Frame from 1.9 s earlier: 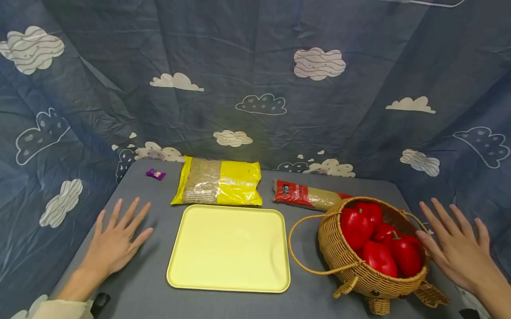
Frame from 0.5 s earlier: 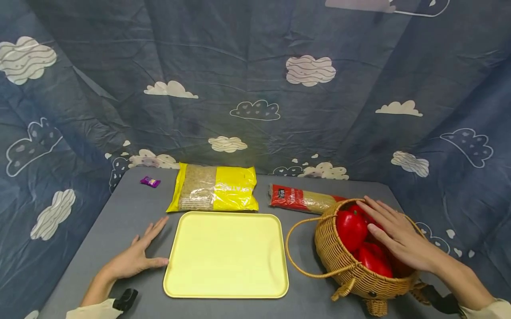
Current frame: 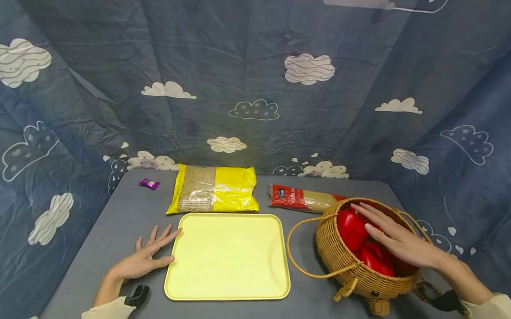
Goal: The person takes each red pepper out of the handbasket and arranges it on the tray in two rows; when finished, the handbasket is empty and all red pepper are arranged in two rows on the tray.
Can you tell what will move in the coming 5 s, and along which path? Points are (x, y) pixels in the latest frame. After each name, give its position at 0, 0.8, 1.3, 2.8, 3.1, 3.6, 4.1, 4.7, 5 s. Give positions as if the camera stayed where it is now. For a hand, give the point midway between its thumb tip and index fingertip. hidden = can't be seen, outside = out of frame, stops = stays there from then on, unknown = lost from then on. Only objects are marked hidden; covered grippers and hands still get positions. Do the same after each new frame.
red bell pepper: (352, 229) (352, 229) (352, 230) (361, 222) (360, 220) (351, 217) (333, 214) (304, 217) (285, 216)
right hand: (364, 216) (359, 220) (358, 219) (365, 210) (364, 209) (355, 208) (337, 208) (307, 215) (286, 216)

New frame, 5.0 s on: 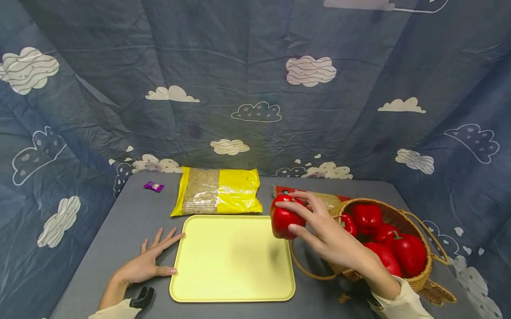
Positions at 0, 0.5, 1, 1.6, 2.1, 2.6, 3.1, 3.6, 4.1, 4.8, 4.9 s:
red bell pepper: (288, 217) (258, 224) (238, 227) (222, 224) (212, 223) (205, 223) (201, 223) stops
right hand: (290, 217) (259, 224) (238, 226) (223, 222) (214, 221) (208, 220) (204, 222) (204, 220) (205, 219) (209, 213) (209, 214)

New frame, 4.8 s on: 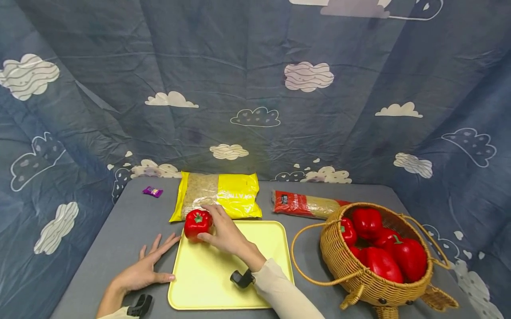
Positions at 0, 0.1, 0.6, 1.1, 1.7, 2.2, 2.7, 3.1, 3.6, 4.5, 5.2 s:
right hand: (208, 218) (208, 219) (207, 222) (206, 222) (206, 223) (206, 223) (206, 223) (208, 221) (212, 218) (222, 216) (258, 213)

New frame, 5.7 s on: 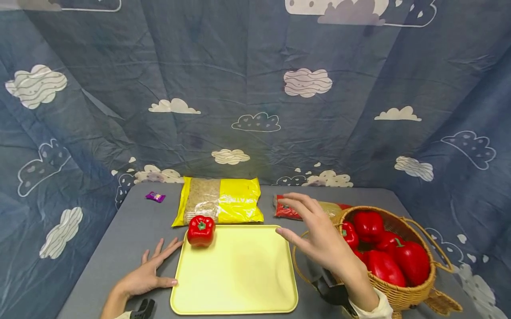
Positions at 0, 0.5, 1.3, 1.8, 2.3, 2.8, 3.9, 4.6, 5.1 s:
red bell pepper: (414, 262) (414, 262) (414, 262) (414, 262) (414, 262) (414, 262) (403, 258) (404, 260) (402, 253)
right hand: (285, 215) (320, 217) (366, 232) (383, 237) (398, 240) (398, 243) (396, 245) (394, 242) (397, 235)

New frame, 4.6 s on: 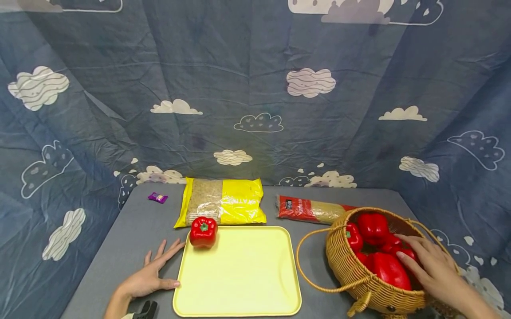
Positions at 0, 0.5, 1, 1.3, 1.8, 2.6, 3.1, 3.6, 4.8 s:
red bell pepper: (411, 264) (409, 257) (408, 252) (407, 250) (405, 245) (397, 241) (389, 237) (385, 236) (357, 242)
right hand: (399, 244) (402, 237) (402, 232) (401, 232) (399, 229) (391, 224) (383, 222) (379, 224) (349, 230)

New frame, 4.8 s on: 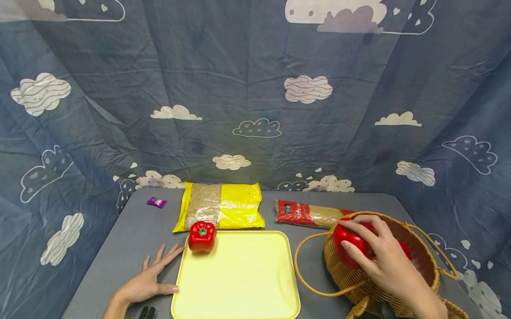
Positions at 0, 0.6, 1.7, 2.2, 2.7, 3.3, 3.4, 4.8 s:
red bell pepper: (353, 243) (340, 245) (292, 244) (272, 238) (255, 231) (246, 225) (245, 225) (238, 231)
right hand: (347, 233) (338, 229) (291, 227) (270, 230) (252, 225) (244, 221) (242, 221) (237, 227)

